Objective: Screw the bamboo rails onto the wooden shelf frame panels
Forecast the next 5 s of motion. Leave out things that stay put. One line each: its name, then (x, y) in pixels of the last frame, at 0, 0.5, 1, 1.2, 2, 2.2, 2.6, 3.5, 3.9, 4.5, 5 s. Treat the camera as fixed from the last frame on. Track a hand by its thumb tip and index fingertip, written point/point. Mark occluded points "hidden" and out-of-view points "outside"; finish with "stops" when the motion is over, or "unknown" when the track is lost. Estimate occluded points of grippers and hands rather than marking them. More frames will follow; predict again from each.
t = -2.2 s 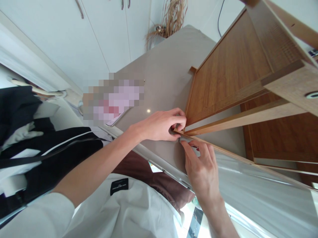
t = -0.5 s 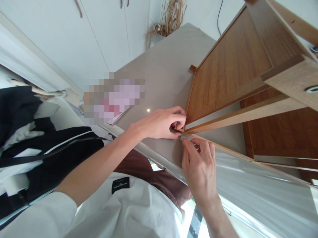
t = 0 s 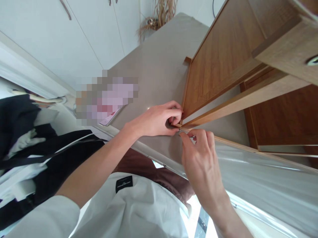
wooden shelf frame with bamboo rails: (253, 79) (251, 80) (273, 83) (280, 86) (282, 88) (280, 85) (270, 84) (255, 82) (253, 81) (263, 86) (272, 85)
left hand: (174, 129)/(172, 126) (173, 127)/(172, 125) (174, 127)/(176, 130) stops
right hand: (194, 146)/(180, 138) (187, 140)/(181, 135) (186, 139)/(183, 137) (187, 138)/(183, 138) (191, 142)/(181, 136) (189, 142)/(180, 136) (188, 143)/(180, 136) (188, 142)/(180, 134) (186, 140)/(181, 135) (185, 139)/(182, 137) (190, 142)/(183, 138)

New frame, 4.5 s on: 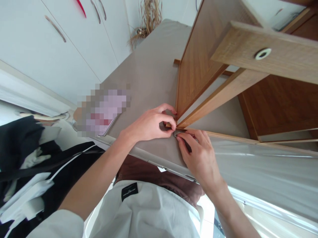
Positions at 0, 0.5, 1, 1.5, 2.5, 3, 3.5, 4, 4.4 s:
wooden shelf frame with bamboo rails: (246, 78) (255, 76) (254, 74) (250, 74) (259, 75) (308, 87) outside hidden hidden
metal hex key: (177, 134) (179, 134) (178, 133) (178, 133) (178, 134) (179, 134) (182, 136) (229, 120) (294, 132)
left hand: (171, 130)/(173, 132) (171, 130)/(173, 132) (171, 130)/(173, 132) (171, 130)/(173, 132) (172, 130)/(173, 126) (188, 124)/(176, 113) (198, 124)/(185, 112) (284, 84)/(219, 83) unknown
right hand: (182, 139)/(178, 138) (187, 142)/(179, 139) (186, 141)/(178, 137) (186, 141)/(178, 136) (181, 138)/(177, 138) (184, 138)/(179, 137) (190, 146)/(181, 140) (249, 133)/(233, 127) unknown

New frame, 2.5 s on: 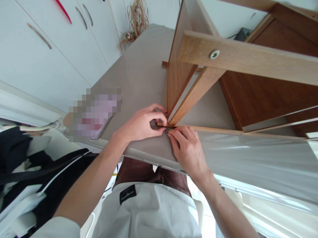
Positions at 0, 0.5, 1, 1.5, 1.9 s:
wooden shelf frame with bamboo rails: (231, 73) (269, 80) (297, 62) hidden hidden
metal hex key: (169, 132) (170, 131) (172, 132) (204, 113) (241, 115)
left hand: (163, 129)/(163, 125) (176, 121)/(165, 112) (185, 120)/(172, 110) (238, 79)/(193, 81) unknown
right hand: (172, 135)/(169, 136) (175, 135)/(170, 135) (180, 141)/(171, 136) (221, 122)/(206, 118) (274, 115)/(252, 116)

